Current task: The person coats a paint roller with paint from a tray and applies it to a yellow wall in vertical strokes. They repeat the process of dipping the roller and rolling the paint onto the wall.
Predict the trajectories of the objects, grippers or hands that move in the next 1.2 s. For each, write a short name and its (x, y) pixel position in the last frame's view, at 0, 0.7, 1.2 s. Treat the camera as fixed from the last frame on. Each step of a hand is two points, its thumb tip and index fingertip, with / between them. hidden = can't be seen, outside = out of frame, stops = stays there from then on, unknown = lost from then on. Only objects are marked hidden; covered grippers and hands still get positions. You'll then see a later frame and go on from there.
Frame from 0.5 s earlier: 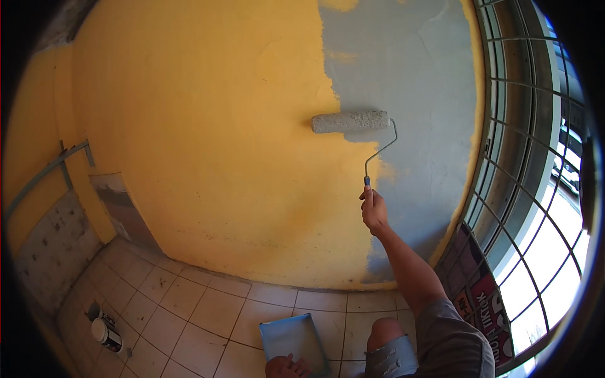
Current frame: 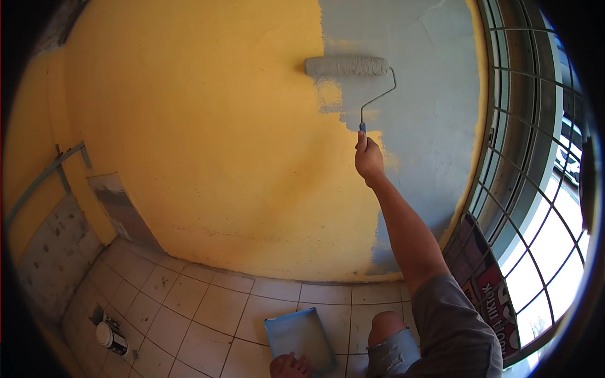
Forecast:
paint roller with wire handle: (348, 66) (346, 75) (356, 145)
right hand: (361, 132)/(359, 149) (364, 142)/(360, 161) (368, 214)/(364, 226)

